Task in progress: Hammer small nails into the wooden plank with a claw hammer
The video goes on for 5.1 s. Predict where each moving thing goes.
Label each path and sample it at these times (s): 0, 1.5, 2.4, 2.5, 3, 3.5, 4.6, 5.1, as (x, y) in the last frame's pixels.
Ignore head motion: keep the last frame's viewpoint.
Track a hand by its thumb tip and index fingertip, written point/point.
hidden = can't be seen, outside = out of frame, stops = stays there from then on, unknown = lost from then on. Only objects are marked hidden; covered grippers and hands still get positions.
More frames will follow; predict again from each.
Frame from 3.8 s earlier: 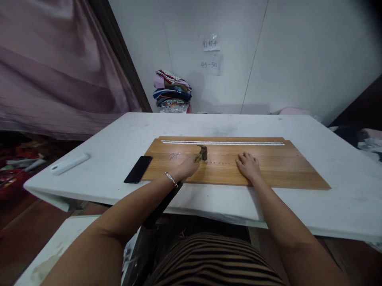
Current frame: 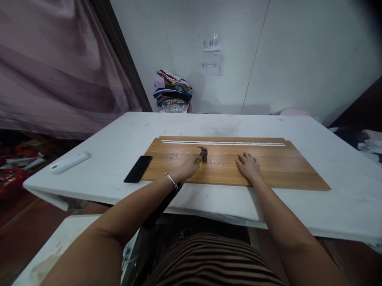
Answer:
claw hammer with yellow and black handle: (200, 157) (200, 157) (200, 157) (200, 156) (199, 155) hidden (214, 154) (214, 158)
right hand: (238, 160)/(237, 157) (238, 160)/(237, 157) (238, 160)/(237, 157) (238, 160)/(237, 157) (237, 160)/(237, 157) (215, 155)/(214, 148) (212, 159)/(216, 161) (213, 163)/(213, 165)

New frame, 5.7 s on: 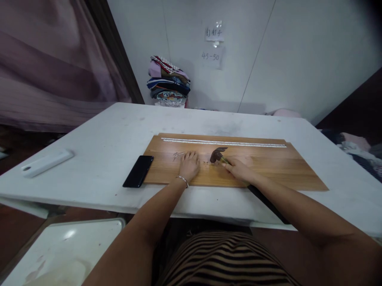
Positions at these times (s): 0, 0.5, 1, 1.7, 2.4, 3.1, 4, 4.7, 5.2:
left hand: (198, 160)/(200, 156) (199, 160)/(199, 154) (199, 159)/(199, 155) (197, 159)/(199, 158) (170, 150)/(172, 151) unknown

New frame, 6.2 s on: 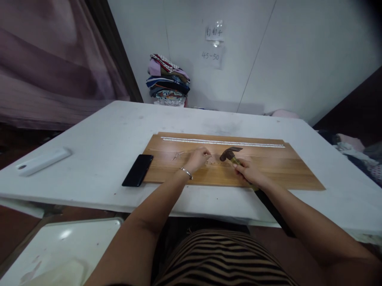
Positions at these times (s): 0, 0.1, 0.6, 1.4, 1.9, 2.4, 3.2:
claw hammer with yellow and black handle: (234, 160) (236, 160) (237, 162) (235, 161) (229, 159) (226, 159) (225, 159)
small metal nail: (211, 156) (212, 157) (214, 162) stops
left hand: (209, 156)/(210, 157) (210, 157)/(212, 159) (211, 161)/(213, 163) (213, 162)/(214, 164) (194, 155)/(194, 157) (196, 158)/(196, 161) (198, 159)/(197, 156)
right hand: (232, 165)/(234, 168) (234, 166)/(236, 168) (234, 167)/(238, 170) (232, 167)/(236, 169) (227, 165)/(230, 168) (225, 164)/(226, 167) (225, 165)/(225, 167)

